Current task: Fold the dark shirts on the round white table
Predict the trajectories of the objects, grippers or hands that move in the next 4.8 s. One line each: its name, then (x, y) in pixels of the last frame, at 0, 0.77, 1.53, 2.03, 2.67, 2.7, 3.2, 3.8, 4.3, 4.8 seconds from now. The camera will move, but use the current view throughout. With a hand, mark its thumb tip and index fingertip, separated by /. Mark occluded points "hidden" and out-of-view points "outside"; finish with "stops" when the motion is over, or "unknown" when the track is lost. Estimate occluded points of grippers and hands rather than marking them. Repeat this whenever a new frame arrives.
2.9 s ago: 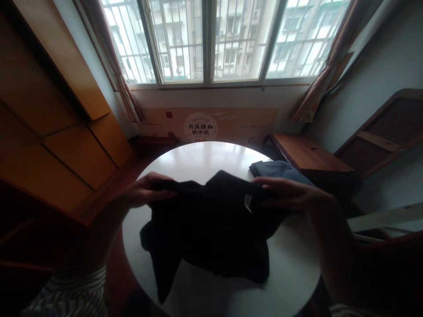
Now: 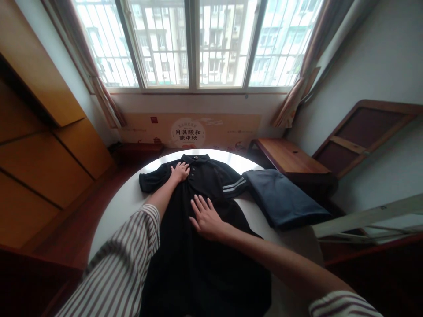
black polo shirt with striped sleeve: (198, 220) (202, 233) (199, 243) (197, 246) (194, 239) (195, 238) (192, 237) (195, 233) (195, 214) (196, 211)
left hand: (189, 168)/(190, 165) outside/(170, 298) outside unknown
right hand: (189, 218)/(191, 200) (282, 298)/(265, 284) outside/(278, 306) outside/(304, 310) (244, 264)/(239, 246) (244, 262)/(239, 247) (232, 234)/(232, 238) (207, 173)/(213, 166) (209, 159)/(209, 156) (247, 274)/(234, 248)

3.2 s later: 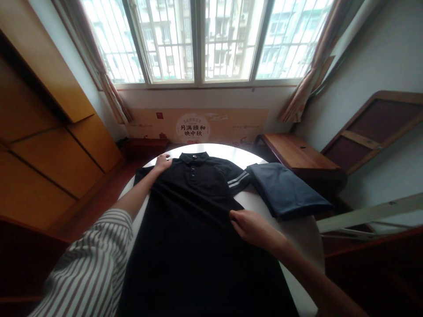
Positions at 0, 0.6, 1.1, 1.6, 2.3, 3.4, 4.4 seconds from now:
black polo shirt with striped sleeve: (197, 225) (199, 222) (199, 206) (201, 201) (204, 215) (202, 215) (198, 215)
left hand: (172, 161)/(170, 157) (193, 162)/(191, 158) (187, 151)/(182, 140) (188, 260)/(197, 238) (138, 268)/(155, 261) (140, 165)/(139, 165) (140, 165)/(139, 163)
right hand: (234, 222)/(234, 226) (211, 167)/(218, 161) (213, 153)/(213, 151) (247, 258)/(236, 235) unknown

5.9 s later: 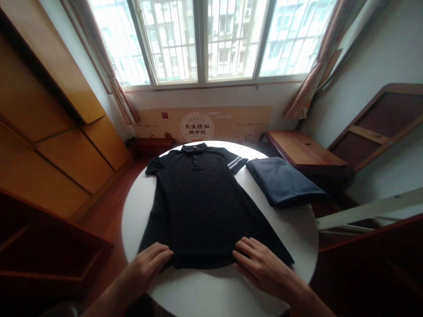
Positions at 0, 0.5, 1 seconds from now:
left hand: (164, 259)/(175, 256) (161, 252)/(175, 251) (182, 275)/(187, 252)
right hand: (236, 263)/(235, 263) (230, 266)/(229, 259) (234, 253)/(230, 258)

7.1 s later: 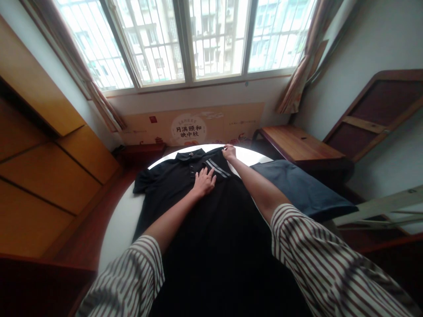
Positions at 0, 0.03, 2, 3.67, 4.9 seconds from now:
left hand: (216, 177)/(215, 168) (216, 177)/(215, 169) (139, 174)/(136, 176) (162, 164)/(158, 164) (155, 165)/(154, 163)
right hand: (219, 151)/(222, 148) (219, 152)/(222, 148) outside outside (216, 149)/(218, 149)

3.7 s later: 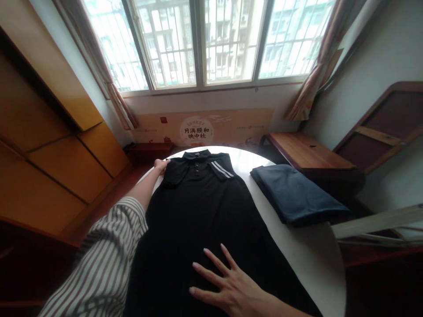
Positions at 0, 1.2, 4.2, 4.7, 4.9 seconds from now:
black polo shirt with striped sleeve: (205, 225) (199, 218) (205, 219) (232, 224) (240, 225)
right hand: outside/(192, 293) (222, 151)/(224, 151) (141, 302)/(142, 302) (297, 312)/outside outside/(292, 316)

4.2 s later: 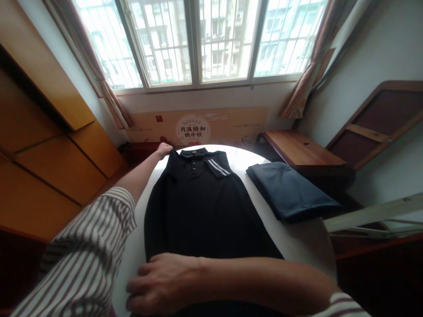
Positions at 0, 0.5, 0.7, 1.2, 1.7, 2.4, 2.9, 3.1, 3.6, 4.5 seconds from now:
black polo shirt with striped sleeve: (202, 218) (229, 222) (236, 223) (236, 224) (237, 228) (237, 233) (233, 228) (234, 229) (236, 232) (236, 233)
right hand: (137, 304)/(139, 304) (292, 306)/(278, 314) outside/(287, 310) outside/(298, 307) (291, 282)/(277, 258) (211, 200)/(208, 191) outside/(213, 279) outside/(214, 299) (213, 194)/(211, 191) outside/(280, 294)

